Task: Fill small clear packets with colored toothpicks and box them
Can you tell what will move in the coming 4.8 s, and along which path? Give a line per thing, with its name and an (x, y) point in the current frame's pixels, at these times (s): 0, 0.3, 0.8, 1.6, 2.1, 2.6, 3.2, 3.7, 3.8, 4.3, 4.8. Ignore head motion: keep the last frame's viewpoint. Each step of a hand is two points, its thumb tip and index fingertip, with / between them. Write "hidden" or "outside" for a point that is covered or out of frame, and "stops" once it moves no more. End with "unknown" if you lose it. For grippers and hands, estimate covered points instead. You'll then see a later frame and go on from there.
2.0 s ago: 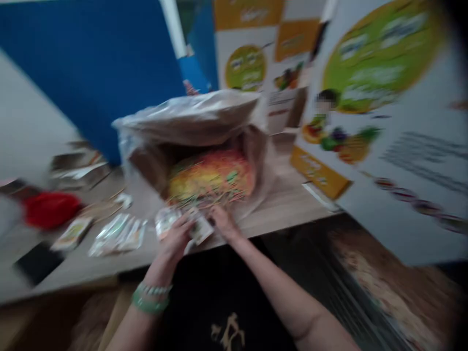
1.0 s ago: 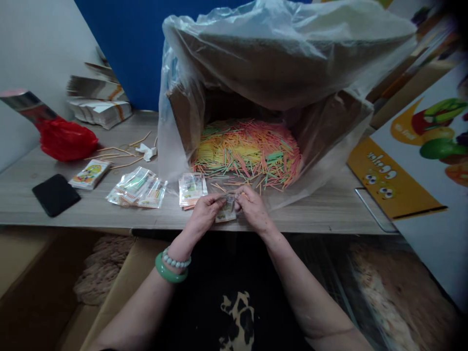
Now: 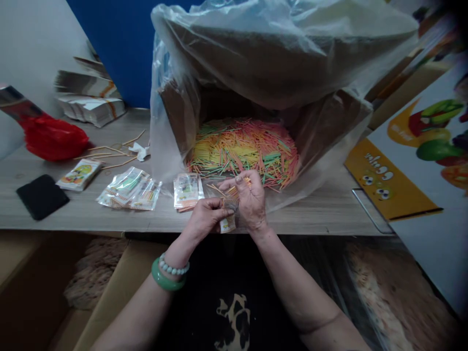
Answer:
small clear printed packet: (228, 218) (226, 220) (225, 217) (224, 209) (222, 193) (154, 202) (158, 195) (145, 200) stops
bunch of orange toothpicks: (235, 188) (234, 193) (235, 194) (226, 194) (223, 198) (154, 206) (149, 203) stops
left hand: (237, 211)/(224, 216) (235, 210)/(224, 215) (233, 208)/(231, 205) (231, 199)/(231, 203) (224, 187)/(228, 185) (155, 182)/(157, 182) (159, 193)/(159, 187) (196, 209)/(204, 206) (207, 211)/(215, 210) (224, 211)/(230, 208) (225, 212)/(227, 212)
right hand: (237, 174)/(237, 181) (239, 180)/(238, 187) (242, 177)/(241, 185) (220, 187)/(222, 193) (230, 190)/(236, 196) (224, 210)/(215, 211) (221, 194)/(218, 193) (221, 194)/(217, 191) (221, 195)/(218, 191) (246, 189)/(248, 187) (233, 194)/(234, 184)

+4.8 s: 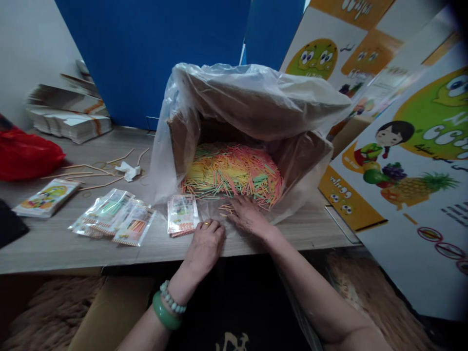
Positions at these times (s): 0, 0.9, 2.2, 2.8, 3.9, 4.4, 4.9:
left hand: (223, 234)/(224, 234) (221, 234)/(223, 235) (219, 236)/(225, 234) (219, 239)/(225, 235) (231, 221)/(233, 216) (183, 211)/(170, 212) (175, 215)/(171, 223)
right hand: (229, 214)/(229, 205) (236, 182)/(233, 182) (226, 185)/(225, 185) (230, 182)/(227, 187) (234, 219)/(227, 218) (237, 221)/(228, 217) (230, 225)/(221, 223)

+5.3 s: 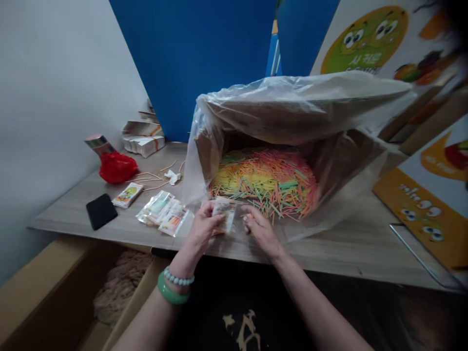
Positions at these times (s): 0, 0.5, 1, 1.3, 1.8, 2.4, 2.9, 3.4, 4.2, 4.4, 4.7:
small clear printed packet: (223, 214) (234, 229) (229, 233) (228, 229) (233, 236) (239, 236) (236, 236) (235, 235) (232, 224) (234, 226) (220, 240)
bunch of orange toothpicks: hidden hidden (251, 224) (253, 226) (257, 226) (244, 217) (244, 220) (235, 222) (233, 229) (235, 232) hidden
left hand: (225, 216)/(218, 214) (240, 222)/(235, 227) (237, 228)/(228, 234) (236, 225)/(232, 235) (240, 232)/(236, 238) (246, 232)/(237, 238) (243, 231)/(236, 239) (243, 231)/(237, 238) (234, 211)/(237, 211) (237, 217)/(240, 214) (220, 222)/(221, 229)
right hand: (244, 218)/(240, 217) (248, 221)/(245, 222) (248, 222)/(247, 226) (250, 217)/(250, 222) (256, 215)/(255, 220) (247, 203)/(247, 205) (249, 206)/(249, 210) (238, 211)/(238, 216) (239, 217)/(240, 218) (239, 222)/(247, 227) (216, 239)/(219, 240)

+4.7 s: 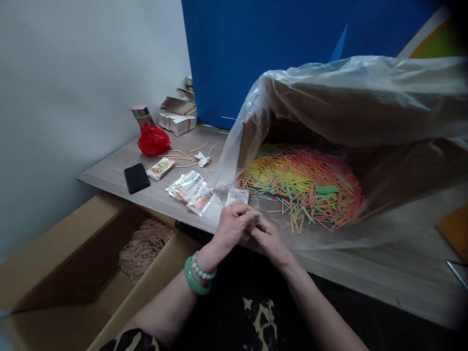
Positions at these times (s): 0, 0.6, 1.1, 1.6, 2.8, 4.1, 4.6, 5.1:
small clear printed packet: (250, 228) (204, 194) (199, 186) (198, 190) stops
left hand: (253, 211)/(252, 218) (208, 187)/(205, 182) (204, 189)/(200, 179) (276, 236)/(281, 234) (279, 232)/(278, 236) (278, 235)/(280, 238) (279, 235)/(282, 237) (280, 235)/(279, 240)
right hand: (245, 226)/(246, 228) (260, 229)/(259, 234) (304, 227)/(298, 226) (294, 214)/(302, 211) (284, 216)/(283, 208) (265, 194)/(261, 195) (266, 194)/(263, 193) (288, 183)/(282, 180)

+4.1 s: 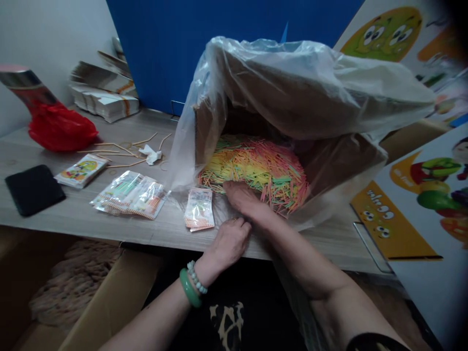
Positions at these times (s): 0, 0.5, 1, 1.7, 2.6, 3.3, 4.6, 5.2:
small clear printed packet: (199, 208) (199, 208) (199, 208) (199, 208) (199, 208) (199, 208) (187, 195) (227, 217)
left hand: (245, 231)/(247, 234) (245, 231)/(249, 232) (247, 231)/(246, 237) (229, 227)/(232, 232) (237, 201)/(236, 195) (236, 205)/(240, 201) (198, 197)/(195, 199) (231, 212)/(226, 219)
right hand: (230, 190)/(226, 191) (230, 190)/(227, 189) (251, 177)/(245, 174) (248, 199)/(244, 197) unknown

